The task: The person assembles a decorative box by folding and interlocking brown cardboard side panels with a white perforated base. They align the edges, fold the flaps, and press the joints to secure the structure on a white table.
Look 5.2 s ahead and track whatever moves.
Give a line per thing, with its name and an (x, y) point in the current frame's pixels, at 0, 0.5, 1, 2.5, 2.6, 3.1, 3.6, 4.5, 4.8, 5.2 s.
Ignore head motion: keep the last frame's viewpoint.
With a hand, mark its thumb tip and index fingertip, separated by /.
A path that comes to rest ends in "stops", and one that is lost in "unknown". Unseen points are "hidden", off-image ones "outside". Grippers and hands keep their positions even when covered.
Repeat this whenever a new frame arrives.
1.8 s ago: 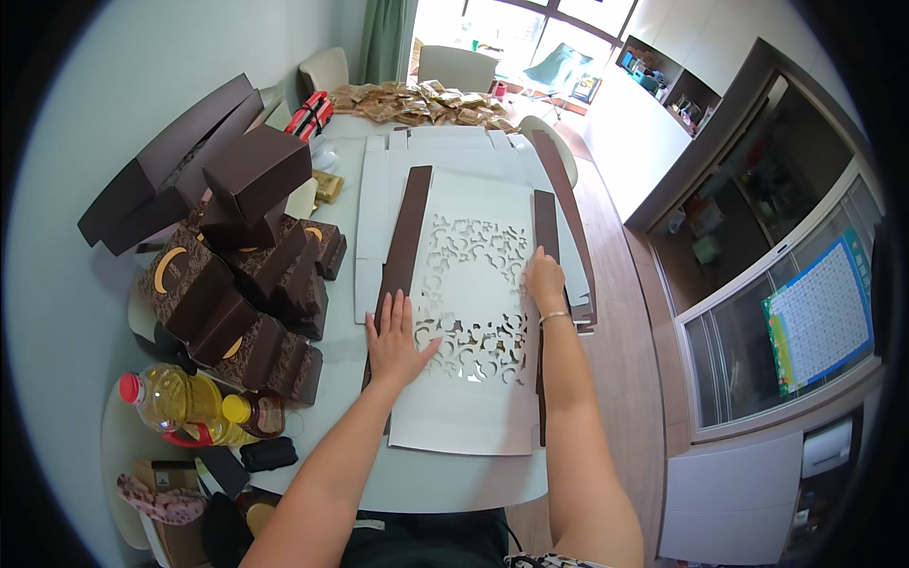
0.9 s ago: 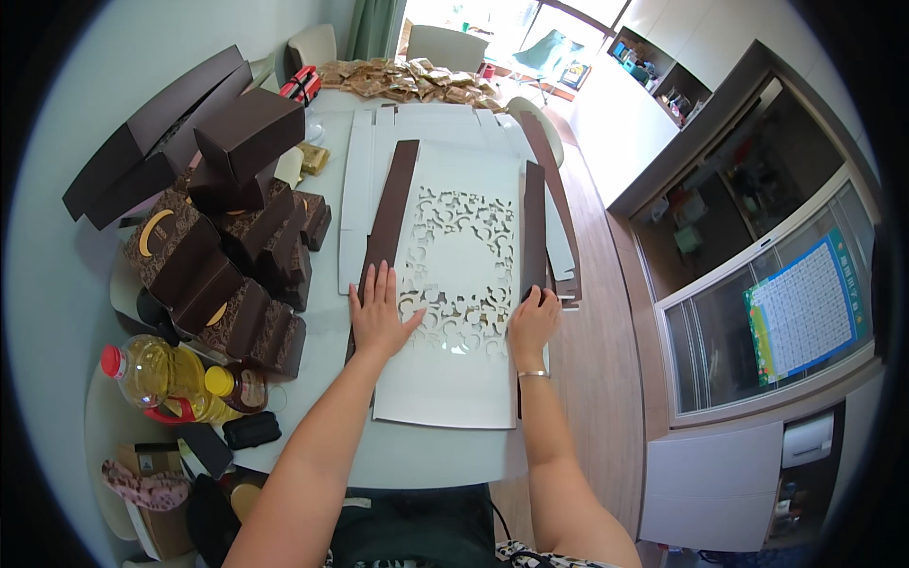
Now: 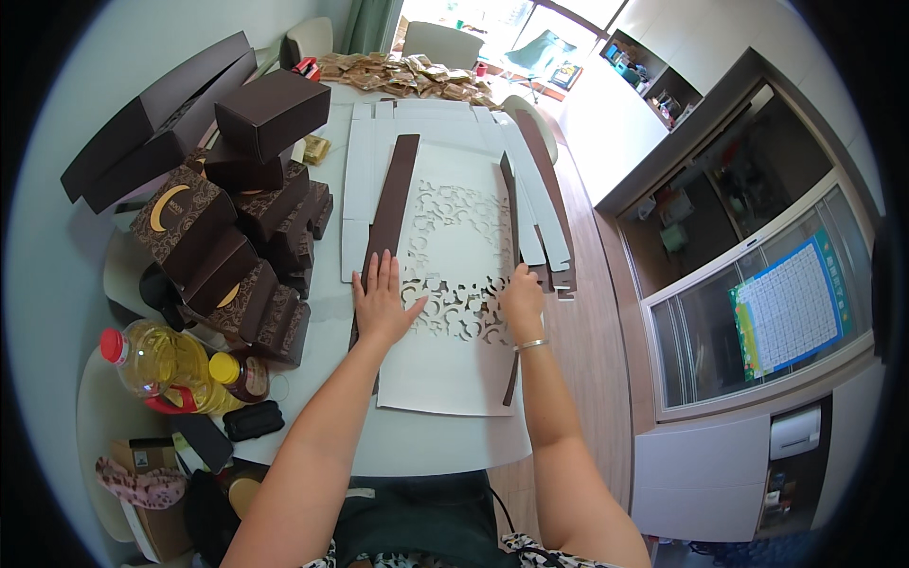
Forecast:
right hand: (512, 285)/(521, 275) (522, 287)/(521, 283) (514, 277)/(527, 279) (517, 268)/(528, 261) (518, 269)/(525, 263) (515, 270)/(519, 242) (520, 257)/(518, 241) (513, 225)/(522, 204) (508, 223)/(518, 204) (517, 251)/(518, 239)

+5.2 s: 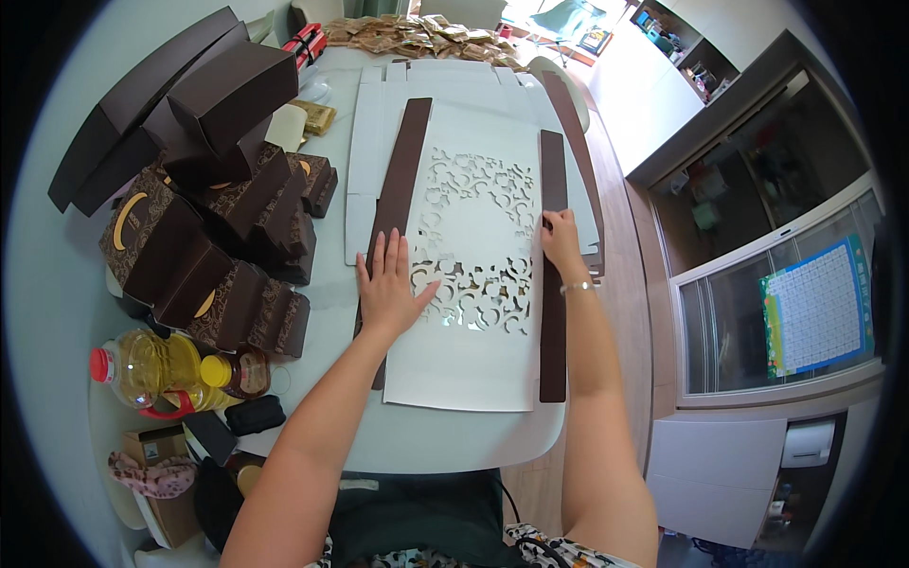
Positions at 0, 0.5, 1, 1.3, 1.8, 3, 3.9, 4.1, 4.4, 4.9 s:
right hand: (539, 225)/(541, 211) (538, 304)/(555, 284) (542, 300)/(552, 292) (542, 320)/(550, 311) (555, 339)/(539, 317) (544, 343)/(533, 315) (542, 335)/(531, 316) (543, 337)/(532, 319) (544, 340)/(534, 319) (536, 339)/(533, 325)

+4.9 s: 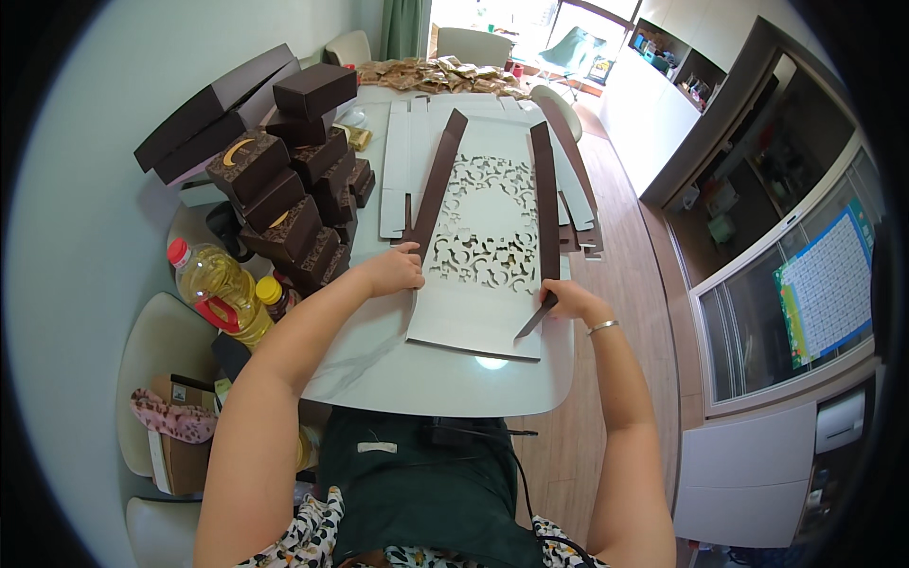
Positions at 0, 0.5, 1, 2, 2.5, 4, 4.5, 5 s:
left hand: (406, 282)/(413, 287) (420, 282)/(424, 276) (428, 287)/(428, 280) (413, 283)/(418, 282) (413, 291)/(421, 287) (416, 270)/(409, 245) (432, 282)/(410, 240) (408, 274)/(392, 251)
right hand: (549, 312)/(546, 300) (538, 311)/(545, 300) (542, 307)/(544, 304) (542, 309)/(541, 302) (541, 308)/(541, 303) (532, 313)/(533, 298) (526, 300)/(534, 290) (518, 298)/(535, 268)

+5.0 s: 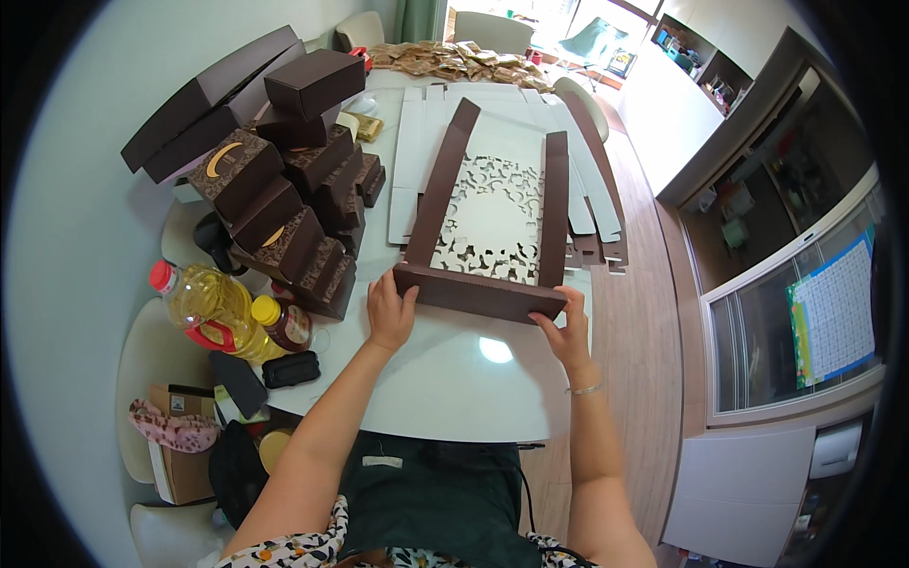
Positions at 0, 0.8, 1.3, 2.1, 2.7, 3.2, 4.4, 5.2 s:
left hand: (417, 285)/(401, 260) (430, 280)/(421, 273) (432, 267)/(425, 267) (464, 318)/(463, 276) (463, 316)/(461, 274) (471, 318)/(463, 273) (513, 323)/(514, 282) (504, 344)/(508, 301)
right hand: (533, 316)/(554, 286) (545, 296)/(545, 297) (539, 289)/(543, 294) (515, 285)/(526, 287) (492, 287)/(499, 296) (480, 285)/(489, 294) (536, 286)/(543, 292) (547, 287)/(546, 281)

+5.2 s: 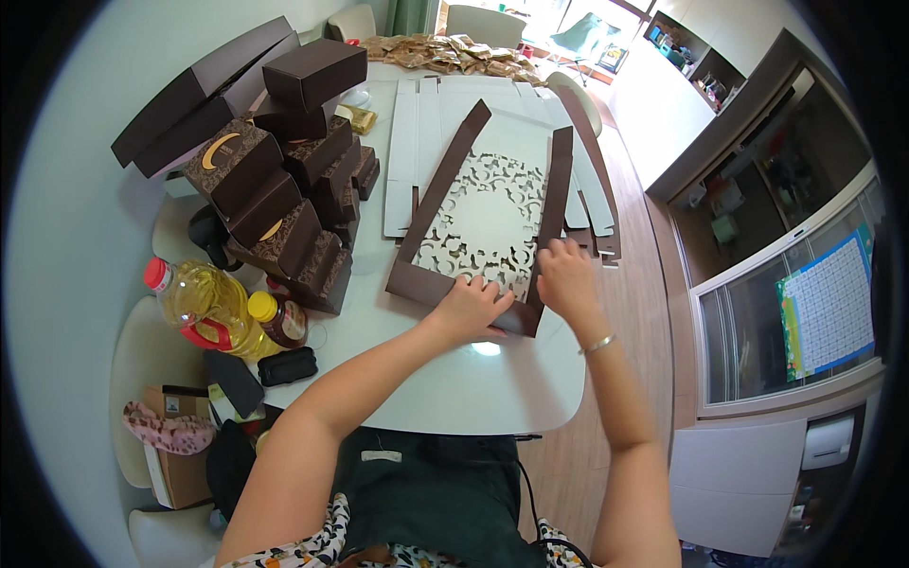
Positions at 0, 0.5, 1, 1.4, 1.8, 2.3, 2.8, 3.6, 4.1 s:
left hand: (502, 337)/(506, 294) (501, 336)/(505, 297) (502, 335)/(505, 301) (507, 335)/(505, 300) (510, 336)/(507, 300) (511, 334)/(509, 297) (511, 332)/(506, 294) (514, 316)/(502, 284) (506, 311)/(493, 282)
right hand: (545, 280)/(544, 274) (528, 294)/(527, 288) (525, 308)/(524, 293) (527, 296)/(529, 275) (539, 279)/(545, 237) (540, 297)/(547, 295) (538, 316)/(547, 292) (539, 303)/(537, 281) (503, 253)/(504, 265)

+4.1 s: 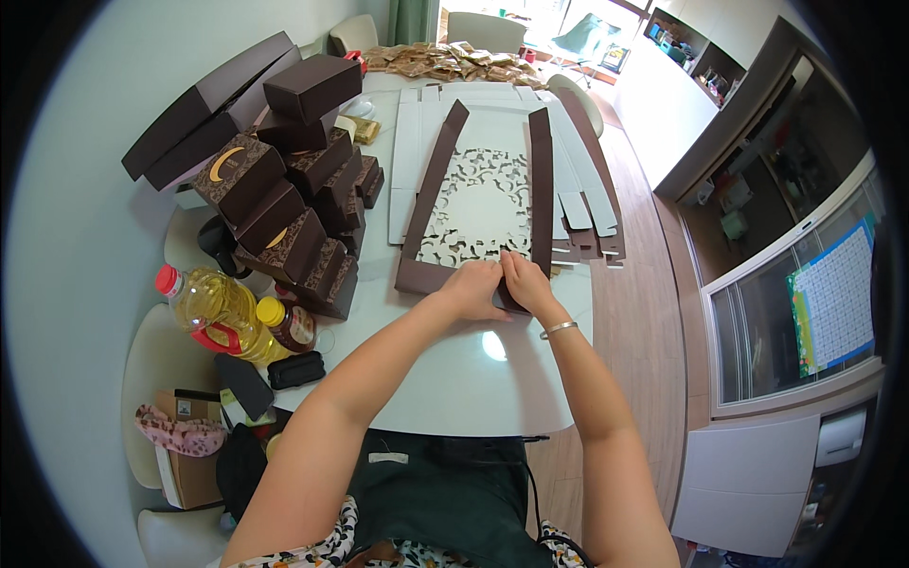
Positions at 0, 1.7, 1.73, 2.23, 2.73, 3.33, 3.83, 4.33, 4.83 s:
left hand: (509, 313)/(496, 285) (478, 284)/(450, 287) (479, 285)/(451, 288) (473, 282)/(456, 288) (471, 276)/(460, 279) (447, 300)/(446, 280) (442, 312)/(437, 298) (478, 315)/(476, 295) (496, 330)/(494, 308)
right hand: (505, 256)/(507, 268) (479, 284)/(487, 288) (480, 285)/(486, 289) (479, 280)/(486, 290) (460, 302)/(469, 286) (458, 307)/(454, 288) (458, 311)/(456, 293) (520, 321)/(525, 312) (525, 321)/(524, 322)

